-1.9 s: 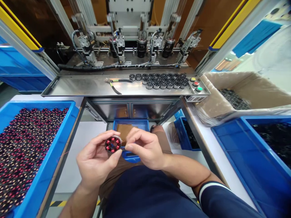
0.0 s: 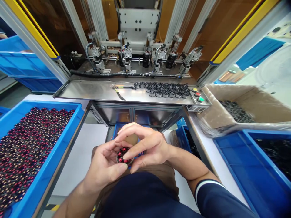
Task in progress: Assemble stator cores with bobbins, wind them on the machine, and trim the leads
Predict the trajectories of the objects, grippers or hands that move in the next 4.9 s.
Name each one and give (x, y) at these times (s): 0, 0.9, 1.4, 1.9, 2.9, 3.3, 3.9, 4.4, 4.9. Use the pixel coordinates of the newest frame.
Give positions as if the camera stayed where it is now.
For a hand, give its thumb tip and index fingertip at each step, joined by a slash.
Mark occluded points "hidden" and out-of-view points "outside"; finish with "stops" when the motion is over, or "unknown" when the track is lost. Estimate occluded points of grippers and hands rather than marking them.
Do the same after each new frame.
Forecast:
stator with red copper windings: (124, 156) (125, 149) (126, 143) (127, 149) (128, 146) (129, 148) (133, 147) (131, 146) (135, 150)
left hand: (128, 164)/(132, 148) (134, 156)/(120, 138) (119, 152)/(128, 137) (116, 159)/(117, 140) (130, 154)/(120, 139) (126, 162)/(117, 143) (133, 153)/(135, 143) (133, 151)/(133, 141) (119, 141)/(134, 141)
right hand: (128, 175)/(127, 164) (137, 150)/(134, 152) (137, 145)/(134, 148) (137, 148)/(135, 149) (136, 140)/(136, 147) (136, 144)/(137, 148) (143, 153)/(142, 147) (141, 153)/(138, 147) (143, 146)/(142, 148)

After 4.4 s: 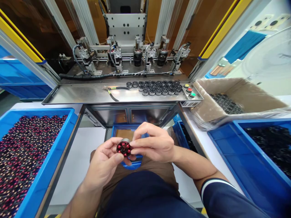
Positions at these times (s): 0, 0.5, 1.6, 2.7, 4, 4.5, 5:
stator with red copper windings: (124, 148) (127, 152) (125, 140) (126, 142) (129, 146) (124, 145) (123, 148)
left hand: (126, 153)/(127, 143) (110, 145)/(127, 143) (121, 151)/(117, 137) (129, 152)/(124, 136) (128, 159)/(124, 137) (129, 154)/(125, 136) unknown
right hand: (133, 155)/(131, 149) (134, 148)/(133, 150) (136, 136)/(136, 140) (140, 140)/(139, 145) (128, 159)/(131, 140) (135, 147)/(137, 150) (138, 151)/(140, 146)

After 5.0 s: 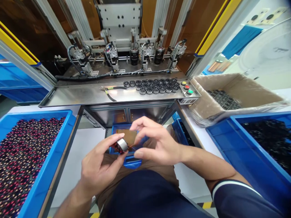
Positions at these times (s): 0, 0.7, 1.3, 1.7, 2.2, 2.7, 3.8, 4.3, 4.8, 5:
stator with red copper windings: (121, 148) (119, 153) (91, 155) (79, 155) (90, 151) (103, 145) (104, 149) (106, 152) (109, 156) (108, 153)
green and black cutting pliers: (108, 91) (108, 91) (108, 91) (107, 92) (127, 129) (128, 161) (125, 161) (127, 160) (126, 160) (129, 152)
right hand: (135, 151)/(137, 146) (124, 172)/(127, 154) (113, 97)/(113, 91) (109, 97)/(109, 91) (126, 142)/(124, 127) (129, 180)/(119, 150) (130, 171)/(116, 150) (133, 169)/(119, 148) (132, 169)/(118, 149) (133, 162)/(121, 143)

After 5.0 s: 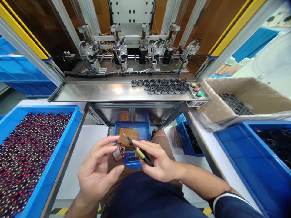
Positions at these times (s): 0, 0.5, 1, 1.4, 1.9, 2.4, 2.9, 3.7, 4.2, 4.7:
stator with red copper windings: (118, 152) (120, 152) (119, 151) (119, 152) (120, 151) (106, 152) (91, 163) outside hidden hidden
green and black cutting pliers: (139, 152) (150, 161) (147, 169) (144, 166) (145, 162) (152, 150) (140, 139) (93, 96) (99, 87) hidden
left hand: (119, 161)/(116, 150) (120, 154)/(119, 148) (116, 156)/(113, 152) (116, 157)/(109, 152) (117, 156)/(111, 149) (101, 160)/(104, 136) (92, 174)/(81, 153) outside/(19, 216) unknown
right hand: (142, 162)/(131, 142) (156, 176)/(140, 150) (158, 191)/(136, 158) (155, 189)/(133, 157) (151, 177)/(134, 153) (155, 168)/(145, 144) (141, 148)/(131, 131) (93, 98)/(94, 89) (238, 102)/(239, 95) outside/(289, 171)

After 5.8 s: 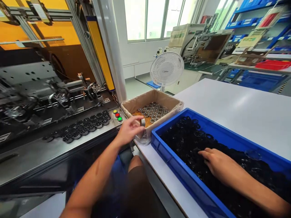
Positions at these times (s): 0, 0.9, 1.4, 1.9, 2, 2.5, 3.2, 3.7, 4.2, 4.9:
steel stator core: (142, 122) (163, 181) (160, 183) (157, 186) (155, 185) (159, 177) (147, 177) (164, 189) (163, 191) (109, 160)
black plastic bobbin: hidden (171, 183) (168, 188) (168, 194) (165, 193) (162, 182) (147, 183) hidden hidden hidden
black plastic bobbin: hidden hidden hidden hidden hidden hidden hidden (171, 190) (171, 196) hidden
left hand: (145, 126)/(143, 118) (173, 197)/(167, 171) (170, 198)/(165, 174) (166, 203)/(161, 175) (165, 202)/(160, 175) (161, 184)/(161, 165) (152, 187)/(149, 164) (177, 208)/(170, 180) (176, 211)/(167, 177) (107, 166)/(108, 153)
right hand: (205, 156)/(195, 156) (172, 190)/(175, 195) (170, 191)/(169, 182) (176, 200)/(168, 189) (175, 198)/(167, 188) (167, 176)/(164, 156) (197, 144)/(195, 143) (172, 204)/(175, 199) (173, 203)/(173, 194) (171, 190)/(167, 174)

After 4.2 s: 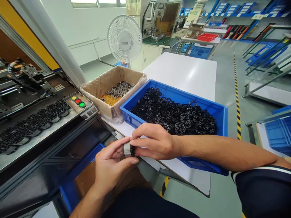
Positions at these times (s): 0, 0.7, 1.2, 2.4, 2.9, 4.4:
steel stator core: (127, 150) (72, 148) outside hidden hidden hidden
steel stator core: hidden hidden hidden hidden (105, 130) (125, 145)
black plastic bobbin: hidden hidden hidden hidden (141, 114) (132, 146)
left hand: (140, 158)/(130, 138) (70, 154)/(69, 142) outside unknown
right hand: (135, 154)/(133, 148) (136, 147)/(130, 136) (138, 135)/(133, 131) (146, 121)/(149, 122) (141, 114)/(136, 114) (136, 152)/(131, 145)

